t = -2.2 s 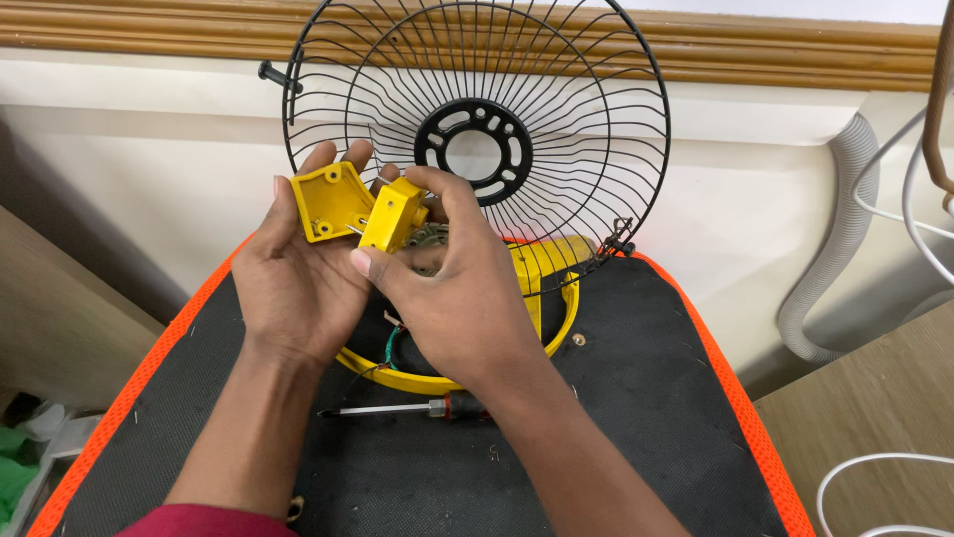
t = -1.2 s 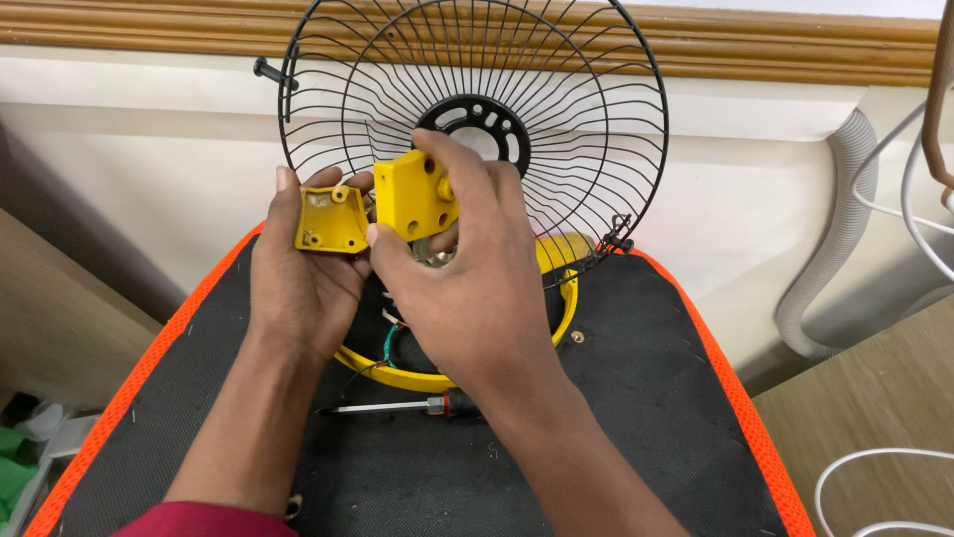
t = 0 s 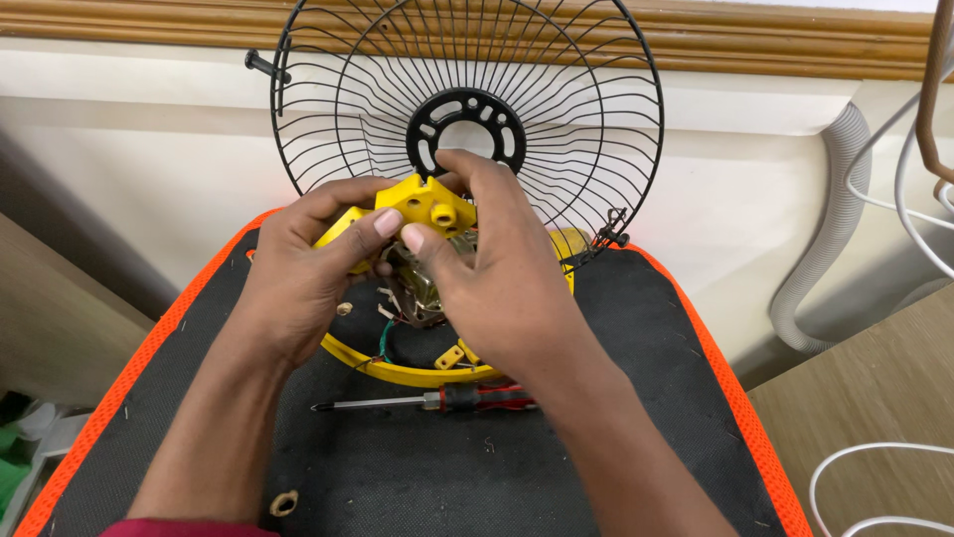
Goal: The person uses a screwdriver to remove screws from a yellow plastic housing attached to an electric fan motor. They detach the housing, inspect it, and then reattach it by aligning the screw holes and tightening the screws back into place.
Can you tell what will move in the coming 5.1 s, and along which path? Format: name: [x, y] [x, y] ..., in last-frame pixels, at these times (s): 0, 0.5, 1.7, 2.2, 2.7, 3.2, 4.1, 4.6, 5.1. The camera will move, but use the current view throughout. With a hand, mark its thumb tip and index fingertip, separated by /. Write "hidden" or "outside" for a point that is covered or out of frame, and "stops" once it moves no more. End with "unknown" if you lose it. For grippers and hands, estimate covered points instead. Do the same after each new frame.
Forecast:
yellow hollow plastic housing base: [344, 234] [349, 237] [337, 213] [341, 206] [341, 198] [354, 199] [351, 215] [350, 201] [364, 206]
yellow housing cover with screws: [426, 206] [432, 209] [376, 241] [387, 237] [392, 238] [405, 240] [394, 263] [387, 253] [399, 257]
left hand: [392, 216]/[399, 190] [386, 214]/[400, 189] [307, 170]/[344, 190] [309, 169]/[347, 179] [335, 181]/[352, 169] [381, 237]/[377, 166] [336, 197]/[377, 183] [332, 186]/[356, 173] [375, 252]/[374, 180]
right hand: [407, 230]/[442, 152] [422, 216]/[436, 148] [366, 242]/[371, 213] [367, 231]/[370, 204] [382, 230]/[388, 206] [393, 226]/[408, 169] [380, 243]/[377, 195] [375, 235]/[388, 198] [385, 239]/[395, 179]

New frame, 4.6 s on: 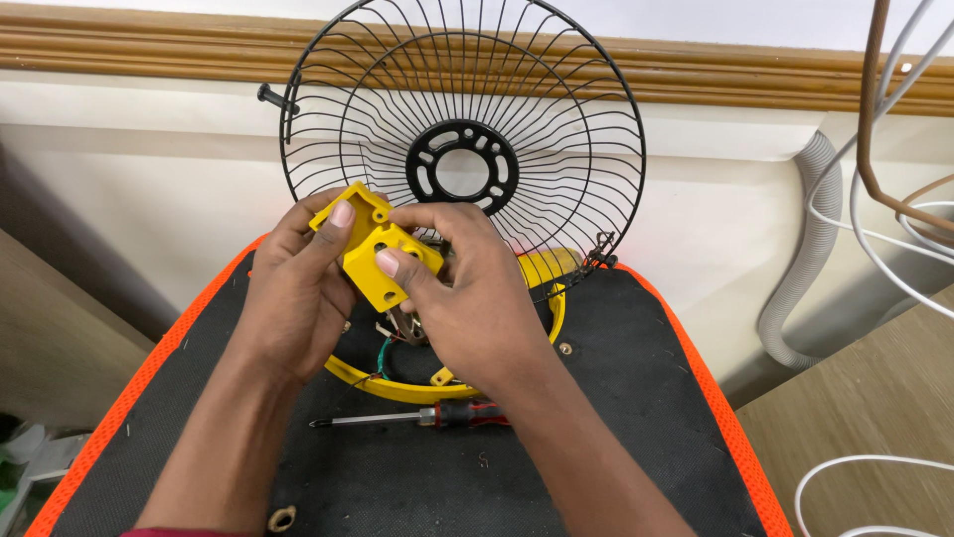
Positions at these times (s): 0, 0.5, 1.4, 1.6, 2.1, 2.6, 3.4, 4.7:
yellow hollow plastic housing base: [353, 216] [367, 221] [379, 218] [366, 206] [376, 225] [373, 234] [360, 226] [379, 221]
yellow housing cover with screws: [389, 267] [401, 270] [397, 271] [395, 255] [427, 196] [401, 195] [398, 209] [435, 223]
left hand: [337, 202]/[360, 190] [377, 266]/[377, 197] [372, 231]/[391, 200] [326, 190]/[390, 185] [357, 205]/[369, 184] [344, 195]/[372, 182] [370, 211]/[382, 176] [344, 196]/[362, 181]
right hand: [378, 250]/[390, 214] [388, 253]/[398, 196] [394, 244]/[411, 203] [396, 234]/[419, 199] [463, 188]/[438, 202] [423, 210]/[442, 194] [386, 199]/[410, 191] [449, 213]/[445, 206]

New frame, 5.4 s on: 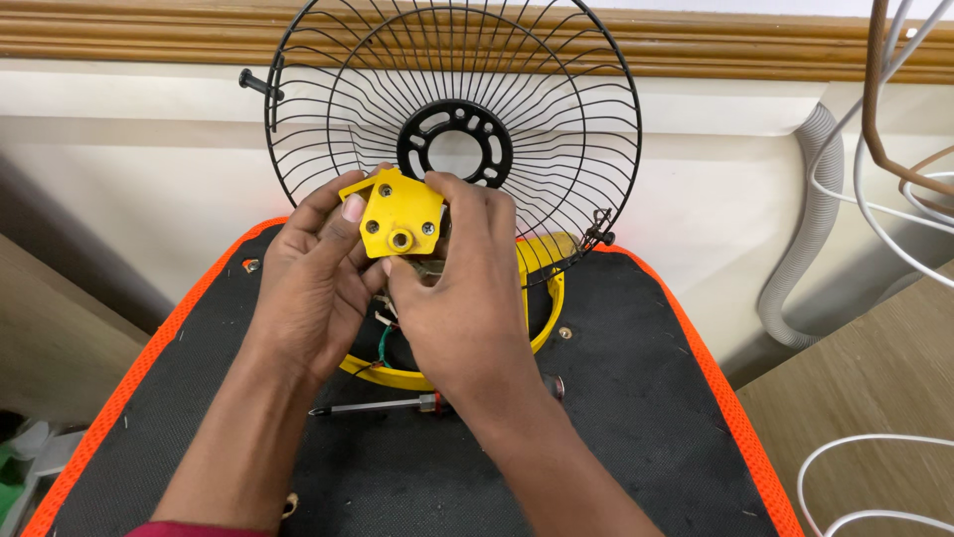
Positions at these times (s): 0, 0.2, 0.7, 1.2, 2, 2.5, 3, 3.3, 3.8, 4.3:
yellow hollow plastic housing base: [359, 198] [369, 204] [363, 207] [357, 210] [354, 211] [348, 210] [358, 213] [360, 214] [350, 228] [351, 230]
yellow housing cover with screws: [401, 215] [410, 220] [445, 203] [422, 214] [421, 208] [422, 207] [437, 187] [422, 177] [394, 217] [401, 221]
left hand: [352, 197]/[366, 177] [348, 201]/[371, 183] [323, 183]/[365, 174] [298, 166]/[377, 187] [311, 180]/[372, 175] [307, 177]/[367, 171] [316, 179]/[378, 180] [320, 178]/[379, 180] [326, 183]/[386, 196] [328, 183]/[390, 191]
right hand: [394, 262]/[436, 180] [395, 261]/[442, 176] [429, 209]/[451, 178] [422, 211]/[420, 188] [403, 240]/[411, 149] [478, 179]/[437, 141] [436, 193]/[440, 145] [406, 235]/[442, 124] [389, 269]/[393, 157] [397, 270]/[407, 158]

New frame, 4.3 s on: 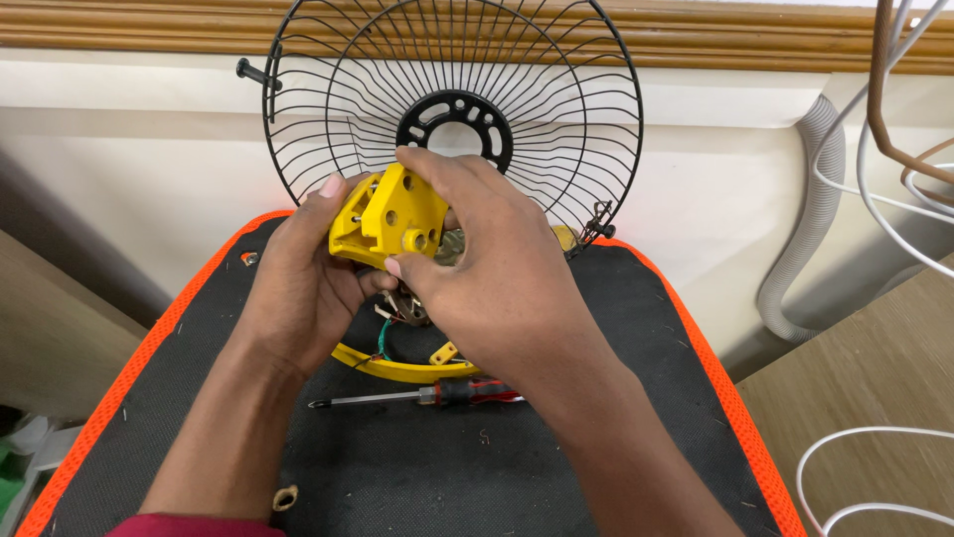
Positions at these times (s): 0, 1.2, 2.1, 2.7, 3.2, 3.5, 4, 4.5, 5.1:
yellow hollow plastic housing base: [352, 224] [361, 222] [354, 185] [349, 153] [339, 143] [357, 151] [361, 160] [344, 170] [378, 186]
yellow housing cover with screws: [402, 213] [407, 219] [393, 227] [313, 189] [319, 187] [328, 190] [344, 190] [311, 193] [365, 204]
left hand: [329, 176]/[391, 184] [343, 178]/[392, 181] [337, 185]/[395, 195] [269, 191]/[309, 120] [276, 201]/[318, 130] [296, 202]/[333, 141] [317, 202]/[335, 143] [296, 181]/[324, 157] [364, 187]/[364, 164]
right hand: [399, 264]/[408, 151] [411, 267]/[414, 156] [390, 277]/[374, 170] [348, 244]/[406, 121] [343, 219]/[361, 176] [352, 217]/[397, 139] [377, 217]/[411, 156] [455, 248]/[459, 241] [470, 408]/[479, 367]

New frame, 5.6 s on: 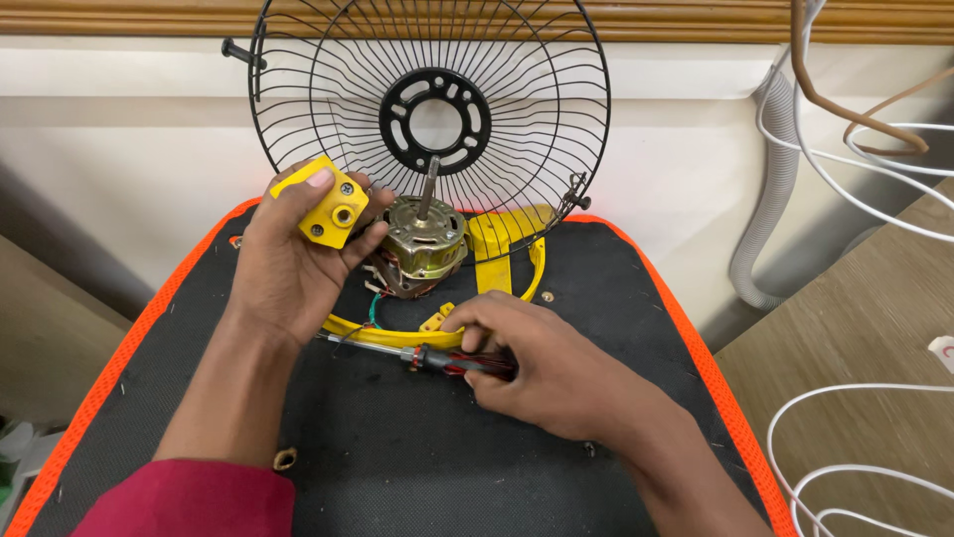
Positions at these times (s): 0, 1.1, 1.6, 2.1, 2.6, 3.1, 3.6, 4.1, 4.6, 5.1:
yellow hollow plastic housing base: [316, 186] [309, 239] [320, 244] [318, 245] [329, 245] stops
yellow housing cover with screws: [326, 204] [310, 214] [324, 220] [320, 220] [332, 219] [332, 226] [321, 221] [325, 224] [332, 224] [321, 231]
red and black screwdriver: [419, 355] [386, 85] [345, 100] [335, 106] [332, 62] [342, 5] [355, 18] [356, 32] [377, 35] [367, 35]
left hand: [324, 173]/[341, 167] [240, 157]/[310, 171] [253, 158]/[326, 182] [260, 153]/[329, 183] [280, 152]/[339, 179] [283, 154]/[352, 157] [282, 151]/[348, 151] [289, 152]/[356, 152] [288, 149]/[354, 163] [284, 157]/[351, 162]
right hand: [474, 387]/[449, 333] outside [415, 34]/outside [341, 62]/outside [318, 49]/outside [315, 69]/outside [310, 82]/outside [317, 82]/outside [317, 63]/outside [334, 81]/outside

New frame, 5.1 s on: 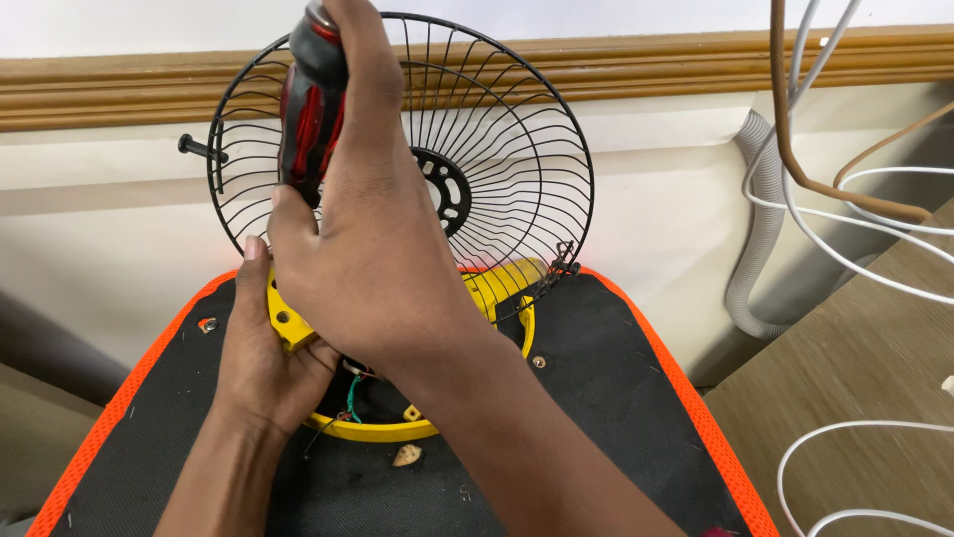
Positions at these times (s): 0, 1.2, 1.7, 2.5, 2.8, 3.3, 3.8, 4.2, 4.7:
yellow housing cover with screws: [289, 313] [311, 307] [304, 309] [292, 312] [293, 308] [304, 305] [306, 306] [308, 301] [301, 306]
red and black screwdriver: [303, 164] [340, 169] [274, 171] [313, 193] [304, 179] [330, 183] [335, 176] [327, 170] [324, 164]
left hand: [246, 245]/[318, 238] [260, 231]/[334, 249] [281, 239]/[331, 218] [255, 239]/[329, 228] [258, 242]/[331, 230] [260, 243]/[331, 245] [261, 238]/[335, 240] [263, 235]/[331, 247] [260, 243]/[326, 247]
right hand: [283, 187]/[347, 12] [285, 178]/[387, 13] [262, 220]/[284, 42] [270, 207]/[349, 54] [277, 208]/[345, 52] [283, 181]/[379, 26] [290, 188]/[377, 23] [278, 182]/[359, 18] [275, 174]/[353, 12]

